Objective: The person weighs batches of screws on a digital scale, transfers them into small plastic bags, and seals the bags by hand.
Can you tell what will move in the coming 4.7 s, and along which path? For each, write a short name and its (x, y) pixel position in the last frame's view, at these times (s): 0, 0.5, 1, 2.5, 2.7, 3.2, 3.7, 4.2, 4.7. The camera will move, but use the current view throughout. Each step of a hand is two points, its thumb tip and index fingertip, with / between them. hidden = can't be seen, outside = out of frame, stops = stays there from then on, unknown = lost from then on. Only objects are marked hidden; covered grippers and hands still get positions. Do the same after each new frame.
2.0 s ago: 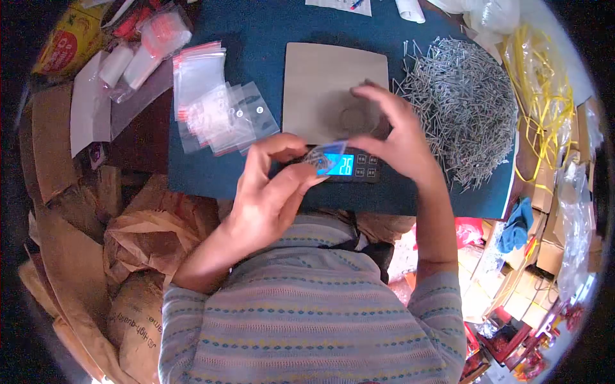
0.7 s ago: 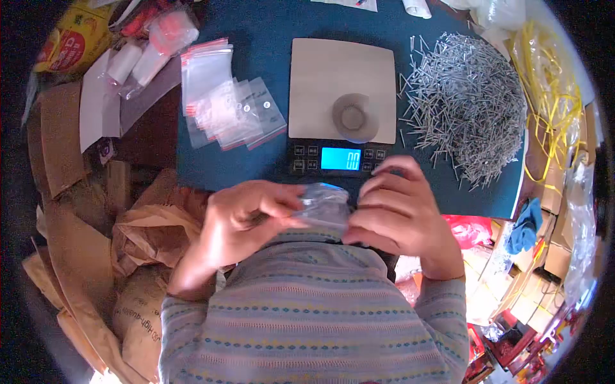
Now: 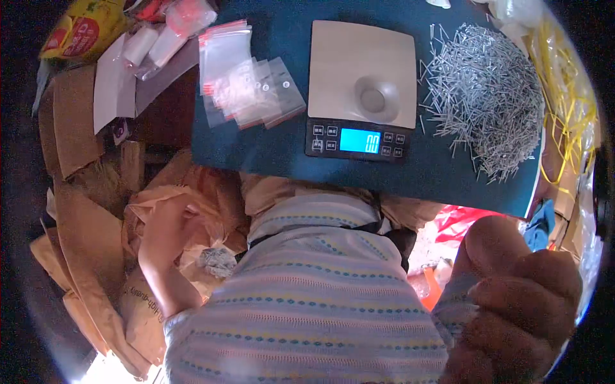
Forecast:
batch of silver screws: hidden hidden hidden hidden hidden hidden (436, 85) (466, 81) (370, 100)
left hand: (195, 224)/(196, 211) (223, 214)/(214, 204) (228, 214)/(222, 208) (245, 219)/(237, 207) (247, 216)/(239, 202) (263, 191)/(262, 170) (271, 123)/(282, 105) (266, 114)/(269, 100) (263, 124)/(268, 108)
right hand: (457, 368)/(488, 381) (465, 363)/(500, 372) (469, 366)/(503, 375) unknown

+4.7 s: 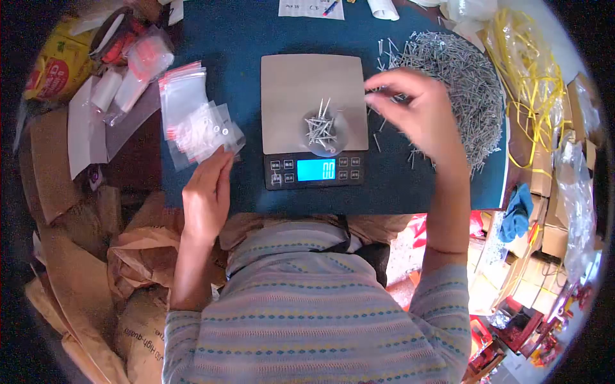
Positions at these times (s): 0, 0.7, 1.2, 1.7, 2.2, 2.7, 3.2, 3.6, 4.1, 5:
small clear zip bag: (228, 136) (228, 143) (228, 143) (223, 149) (216, 148) (256, 193) (284, 215) (317, 236) (290, 208) (280, 182)
left hand: (223, 167)/(226, 151) (224, 168)/(227, 157) (227, 168)/(229, 158) (211, 163)/(213, 149) (205, 171)/(210, 157) (244, 198)/(244, 200) (287, 230)/(279, 217) (314, 255)/(319, 230) (296, 222)/(270, 237) (281, 208)/(276, 202)
right hand: (370, 102)/(370, 89) (400, 102)/(398, 94) (342, 113)/(346, 106) (387, 131)/(395, 124) (387, 120)/(395, 118) (390, 124)/(394, 111) (386, 116)/(393, 111) (341, 188)/(325, 181) (330, 154)/(332, 150) (333, 165)/(343, 94)

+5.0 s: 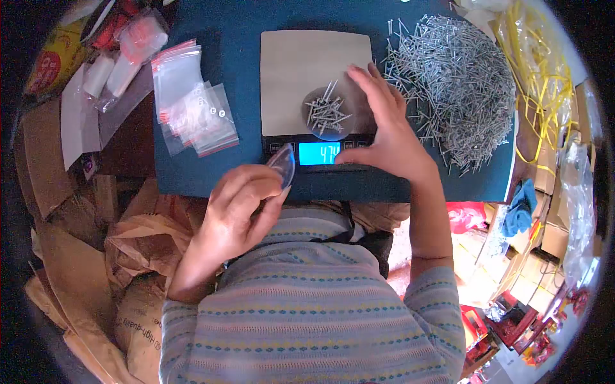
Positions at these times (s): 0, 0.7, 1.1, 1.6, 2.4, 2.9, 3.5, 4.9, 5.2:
small translucent plastic cup: (329, 113) (328, 156) (341, 102) (338, 94) stops
small clear zip bag: (281, 168) (307, 162) (303, 146) (302, 198) (232, 224) hidden hidden hidden hidden
small clear zip bag: hidden hidden hidden hidden hidden hidden (227, 114) (220, 125) (221, 131)
batch of silver screws: (326, 112) (310, 136) (301, 150) (273, 177) (229, 222) hidden hidden hidden hidden
batch of silver screws: hidden hidden hidden hidden hidden hidden (402, 90) (337, 92) (337, 92)
left hand: (281, 196)/(277, 190) (308, 180)/(320, 169) (294, 169)/(298, 160) (309, 203)/(316, 187) (210, 241)/(197, 246) (204, 186)/(203, 173) (220, 145)/(227, 130) (208, 150)/(215, 137) (205, 152)/(212, 136)
right hand: (339, 150)/(352, 72) (333, 158)/(313, 141) (339, 130)/(350, 81) (332, 203)/(341, 199) (369, 127)/(369, 113) (383, 54)/(397, 44) (400, 98)/(400, 76) (403, 75)/(403, 57) (386, 94)/(398, 76)

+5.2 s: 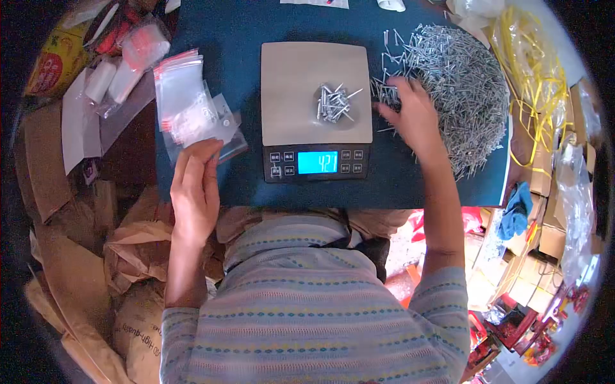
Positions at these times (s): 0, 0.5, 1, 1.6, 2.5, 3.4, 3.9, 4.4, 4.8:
small translucent plastic cup: (335, 106) (335, 106) (335, 106) (335, 106) (335, 106) (335, 106) (339, 104) (331, 161) (353, 154)
small clear zip bag: (223, 140) (243, 154) (258, 164) (265, 163) (291, 219) (304, 193) (298, 166) (312, 172) (316, 160)
batch of silver screws: (334, 104) (334, 104) (334, 104) (334, 104) (334, 104) (334, 104) (329, 101) (324, 174) (311, 164)
left hand: (208, 160)/(215, 145) (215, 174)/(228, 157) (228, 181)/(243, 164) (234, 184)/(250, 170) (291, 229)/(285, 224) (294, 222)/(295, 216) (295, 194)/(295, 185) (304, 187)/(320, 176) (301, 180)/(321, 169)
right hand: (381, 104)/(393, 86) (413, 101)/(413, 91) (418, 94)/(417, 83) (351, 104)/(345, 87) (409, 106)/(398, 107) (369, 125)/(367, 106) (322, 132)/(337, 70) (337, 187)/(301, 131) (343, 180)/(329, 134)

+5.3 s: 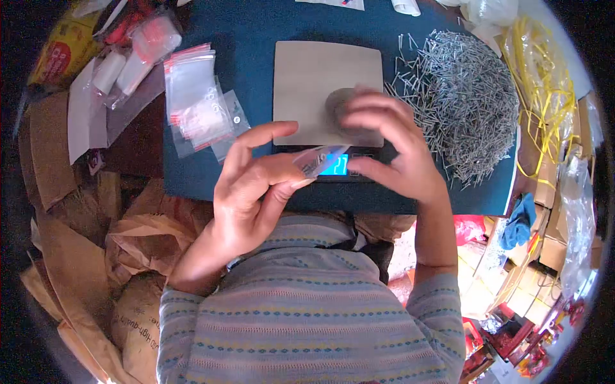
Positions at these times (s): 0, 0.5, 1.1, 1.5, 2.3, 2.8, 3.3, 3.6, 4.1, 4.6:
small clear zip bag: (318, 161) (311, 197) (252, 228) hidden hidden hidden hidden hidden hidden hidden
small clear zip bag: (233, 127) (233, 127) (233, 127) (233, 127) (241, 124) (288, 167) (331, 259) (339, 246) (321, 220) (316, 218)
batch of silver screws: (311, 165) (279, 196) (250, 223) hidden hidden hidden hidden hidden hidden hidden
batch of silver screws: hidden hidden hidden hidden (437, 102) (347, 114) stops
left hand: (302, 177)/(302, 171) (321, 205)/(322, 195) (231, 240)/(219, 241) (190, 223)/(187, 212) (219, 147)/(224, 133) (249, 187)/(277, 159) (317, 281)/(319, 269) (316, 272)/(312, 266) (318, 258)/(315, 251) (312, 248)/(313, 243)
right hand: (347, 162)/(351, 121) (329, 208)/(348, 199) (371, 170)/(374, 141) (403, 122)/(427, 91) (428, 108)/(427, 91) (360, 146)/(359, 121) (344, 265)/(356, 257) (356, 227)/(362, 217) (401, 104)/(411, 96) (417, 99)/(421, 92)

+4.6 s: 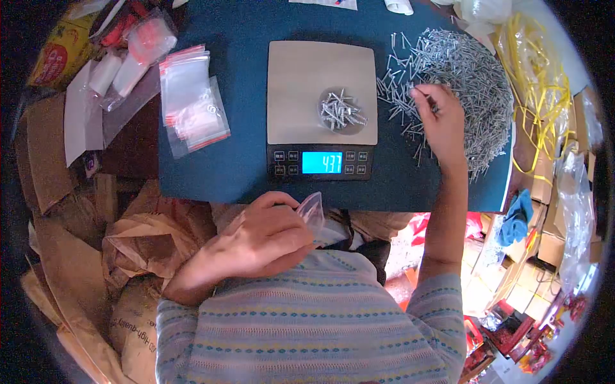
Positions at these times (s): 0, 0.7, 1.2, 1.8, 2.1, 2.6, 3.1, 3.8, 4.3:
digital scale: (322, 109) (322, 109) (322, 109) (322, 109) (322, 109) (322, 109) (322, 109) (322, 109) (283, 118)
small translucent plastic cup: (342, 111) (359, 146) (371, 138) (342, 115) (342, 115) (342, 115) (342, 115) (342, 115) (297, 130)
small clear zip bag: (310, 215) (318, 162) (322, 162) (318, 184) (308, 195) (300, 206) hidden hidden hidden
batch of silver screws: (339, 110) (357, 146) (319, 163) (310, 180) (305, 189) (296, 204) hidden hidden hidden
left hand: (306, 246)/(307, 240) (305, 194)/(311, 185) (311, 189)/(321, 182) (315, 206)/(318, 189) (314, 208)/(315, 197) (282, 232)/(263, 228) (174, 209)/(170, 193) (276, 128)/(259, 92) (212, 149)/(215, 101)
right hand: (410, 96)/(414, 89) (349, 173)/(339, 127) (368, 157)/(356, 109) (347, 182)/(354, 179) (324, 208)/(337, 199) (329, 225)/(349, 208) (386, 117)/(395, 78) (384, 130)/(385, 93) (341, 136)/(340, 102)

